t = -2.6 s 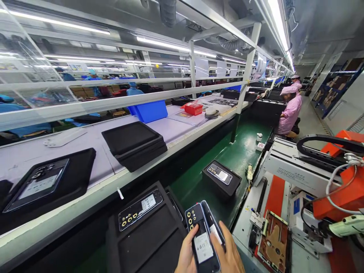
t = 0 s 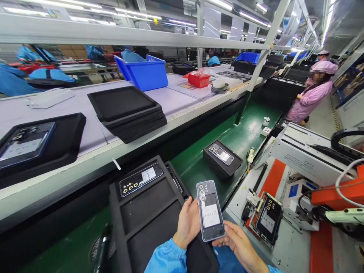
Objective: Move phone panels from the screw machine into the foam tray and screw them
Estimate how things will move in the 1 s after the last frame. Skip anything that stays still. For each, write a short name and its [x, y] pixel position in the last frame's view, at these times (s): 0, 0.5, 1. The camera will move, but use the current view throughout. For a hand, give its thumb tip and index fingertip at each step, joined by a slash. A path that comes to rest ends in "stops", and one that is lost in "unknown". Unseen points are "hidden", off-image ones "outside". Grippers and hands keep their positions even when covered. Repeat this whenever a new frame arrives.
left hand: [195, 196]/[205, 196] [193, 196]/[204, 196] [206, 215]/[207, 202]

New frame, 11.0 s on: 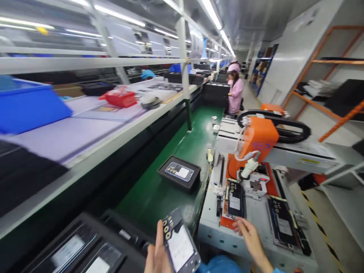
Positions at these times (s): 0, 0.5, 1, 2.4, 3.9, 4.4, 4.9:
phone panel with white label and red sticker: [180, 244] [177, 250] [176, 247] [169, 240] [164, 257] outside outside
left hand: [147, 245]/[162, 222] [140, 252]/[163, 233] [144, 248]/[167, 231] [144, 248]/[167, 242] [140, 252]/[168, 236] [129, 259]/[140, 238] unknown
right hand: [240, 221]/[234, 221] [196, 256]/[187, 272] [189, 256]/[181, 251] [181, 263]/[169, 253] outside/[170, 264] unknown

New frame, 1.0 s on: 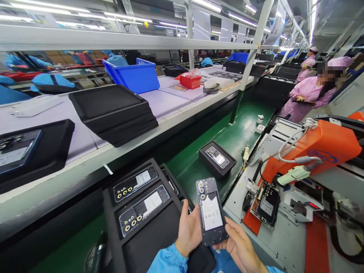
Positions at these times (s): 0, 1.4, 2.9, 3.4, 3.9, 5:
phone panel with white label and red sticker: [211, 212] [209, 204] [202, 214] [194, 226] [168, 249] [147, 241]
dark corded electric screwdriver: [101, 254] [101, 254] [101, 254] [101, 254] [101, 254] outside
left hand: [190, 198]/[208, 196] [191, 199]/[208, 204] [187, 199]/[208, 201] [181, 199]/[186, 191] outside outside
right hand: [226, 226]/[217, 217] [224, 225]/[213, 213] [219, 232]/[210, 221] unknown

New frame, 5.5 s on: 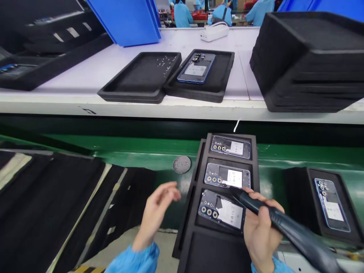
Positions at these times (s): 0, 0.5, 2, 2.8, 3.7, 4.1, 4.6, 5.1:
dark corded electric screwdriver: [282, 226] [243, 207] [247, 219] [269, 246] [252, 263] outside [250, 268] [248, 267]
round perforated screw holder: [181, 164] [184, 164] [199, 183] [230, 239] outside stops
left hand: [171, 193]/[174, 186] [190, 171]/[176, 157] [204, 194]/[190, 170] [226, 256]/[228, 226] outside outside outside outside
right hand: [262, 207]/[267, 206] [243, 193]/[236, 194] [268, 204]/[250, 200] [257, 261]/[253, 237] outside/[244, 249] outside/[247, 248] outside/[242, 248] unknown

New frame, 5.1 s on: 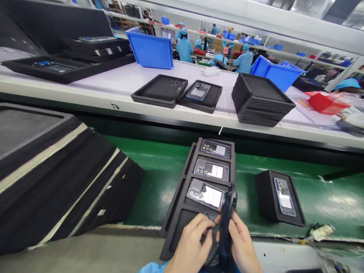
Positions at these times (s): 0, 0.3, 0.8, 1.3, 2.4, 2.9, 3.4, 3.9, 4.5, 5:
dark corded electric screwdriver: [222, 220] [221, 218] [228, 227] [250, 229] [286, 248] [291, 249] [288, 244] [283, 240] [234, 185] [204, 164]
left hand: [211, 230]/[217, 233] [218, 230]/[216, 234] [209, 229]/[208, 239] [206, 228]/[208, 235] [206, 230]/[208, 233] [216, 236]/[216, 231] [216, 237]/[217, 234] [214, 235]/[216, 234] [192, 209]/[193, 202] [192, 207]/[193, 204]

